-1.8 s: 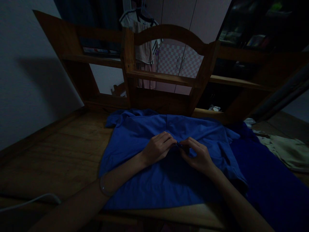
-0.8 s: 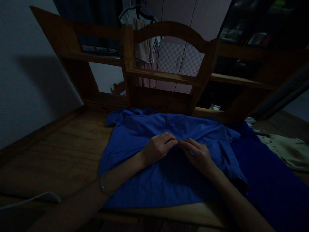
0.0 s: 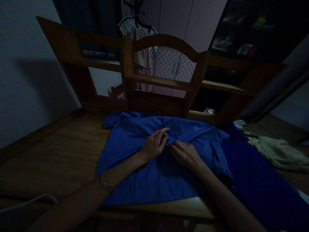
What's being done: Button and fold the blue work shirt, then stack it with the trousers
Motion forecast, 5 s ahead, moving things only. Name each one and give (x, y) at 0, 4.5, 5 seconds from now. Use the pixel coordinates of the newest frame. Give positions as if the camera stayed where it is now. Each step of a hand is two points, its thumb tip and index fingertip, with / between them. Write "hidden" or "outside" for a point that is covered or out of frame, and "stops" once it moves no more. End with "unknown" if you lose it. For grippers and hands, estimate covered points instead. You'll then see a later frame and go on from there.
blue work shirt: (163, 160) (151, 148) (152, 154)
left hand: (166, 138)/(170, 129) (93, 115)/(88, 117) (143, 131)/(142, 123)
right hand: (173, 150)/(169, 146) (195, 119)/(197, 121) (207, 123)/(203, 122)

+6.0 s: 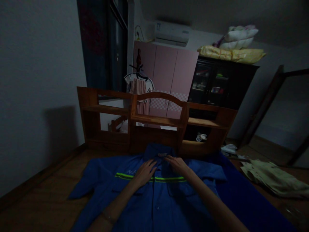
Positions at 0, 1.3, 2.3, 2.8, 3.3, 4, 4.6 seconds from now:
blue work shirt: (154, 195) (154, 198) (154, 203) (154, 204) (153, 207) stops
left hand: (156, 168)/(158, 161) (146, 152)/(148, 153) (149, 158)/(150, 154) (146, 154)/(146, 152) (150, 150)/(148, 153) (152, 147)/(150, 145) (145, 149)/(144, 150)
right hand: (174, 164)/(164, 160) (168, 156)/(166, 154) (169, 156)/(167, 153) (169, 156)/(167, 153) (169, 156)/(167, 153) (167, 157)/(165, 150) (170, 152)/(171, 150)

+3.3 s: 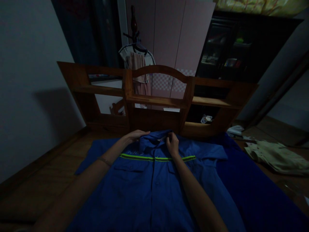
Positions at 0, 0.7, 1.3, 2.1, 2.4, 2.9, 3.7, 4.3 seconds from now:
left hand: (149, 133)/(147, 135) (152, 130)/(149, 127) (145, 132)/(144, 133) (149, 131)/(149, 130) (147, 134)/(147, 133) (147, 137)/(147, 135) (144, 132)/(144, 131) (152, 140)/(152, 137)

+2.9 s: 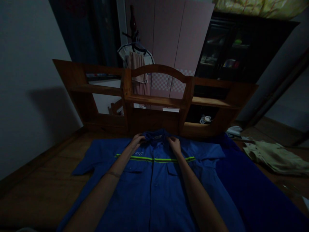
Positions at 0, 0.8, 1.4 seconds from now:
left hand: (146, 138)/(146, 136) (143, 133)/(143, 132) (151, 141)/(151, 138)
right hand: (169, 138)/(169, 140) (171, 136)/(170, 133) (165, 140)/(166, 137)

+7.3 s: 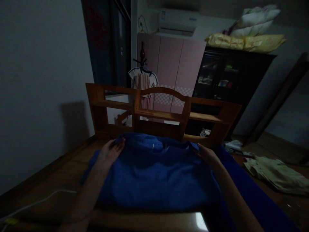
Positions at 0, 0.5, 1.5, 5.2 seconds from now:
blue work shirt: (155, 173) (155, 171) (159, 169) (154, 181)
left hand: (116, 143)/(119, 139) (131, 141)/(126, 138) (154, 141)/(156, 135) (159, 151)/(154, 146)
right hand: (198, 146)/(197, 146) (190, 145)/(187, 144) (184, 143)/(183, 138) unknown

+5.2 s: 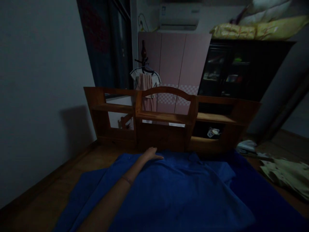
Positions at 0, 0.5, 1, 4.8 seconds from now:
blue work shirt: (159, 193) (161, 190) (172, 173) hidden
left hand: (164, 158)/(158, 152) (162, 155)/(158, 157) (151, 117)/(153, 120) unknown

